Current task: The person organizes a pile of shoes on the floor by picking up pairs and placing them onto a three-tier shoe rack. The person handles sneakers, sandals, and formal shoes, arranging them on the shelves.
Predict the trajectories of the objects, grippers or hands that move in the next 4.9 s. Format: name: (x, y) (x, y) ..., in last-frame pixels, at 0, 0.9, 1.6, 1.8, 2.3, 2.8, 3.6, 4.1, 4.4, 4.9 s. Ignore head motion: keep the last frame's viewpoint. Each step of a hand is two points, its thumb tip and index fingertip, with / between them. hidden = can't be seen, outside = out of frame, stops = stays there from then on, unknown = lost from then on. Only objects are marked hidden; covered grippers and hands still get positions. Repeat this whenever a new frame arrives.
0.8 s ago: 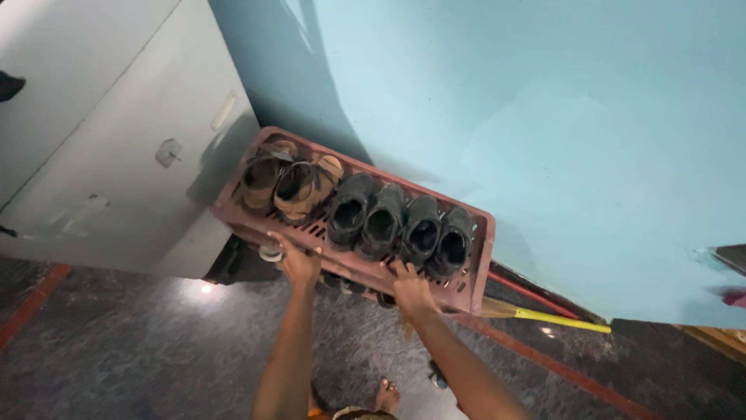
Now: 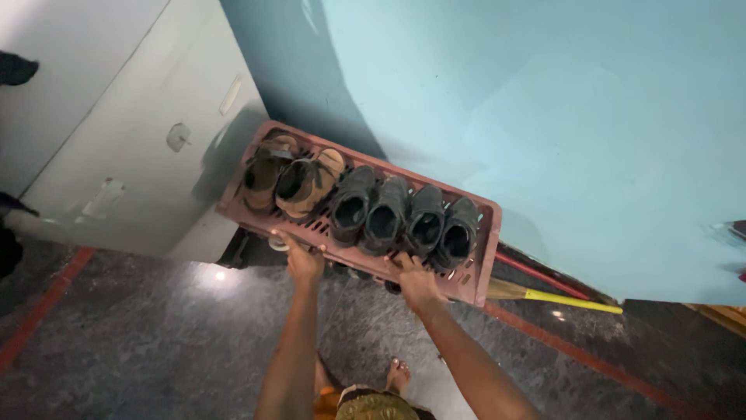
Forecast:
left hand: (323, 247)/(271, 231) (361, 251)/(330, 217) (360, 252)/(351, 223) (360, 247)/(353, 224) (355, 233)/(352, 220) (371, 255)/(377, 232) (404, 272)/(410, 260) (410, 298)/(410, 295) (402, 316)/(402, 308) (348, 335)/(352, 324)
right hand: (406, 283)/(385, 259) (423, 272)/(428, 248) (423, 270)/(430, 243) (415, 265)/(423, 235) (415, 273)/(414, 242) (427, 259)/(410, 233) (431, 272)/(428, 255) (427, 302)/(424, 291) (424, 323)/(418, 315) (371, 348)/(366, 331)

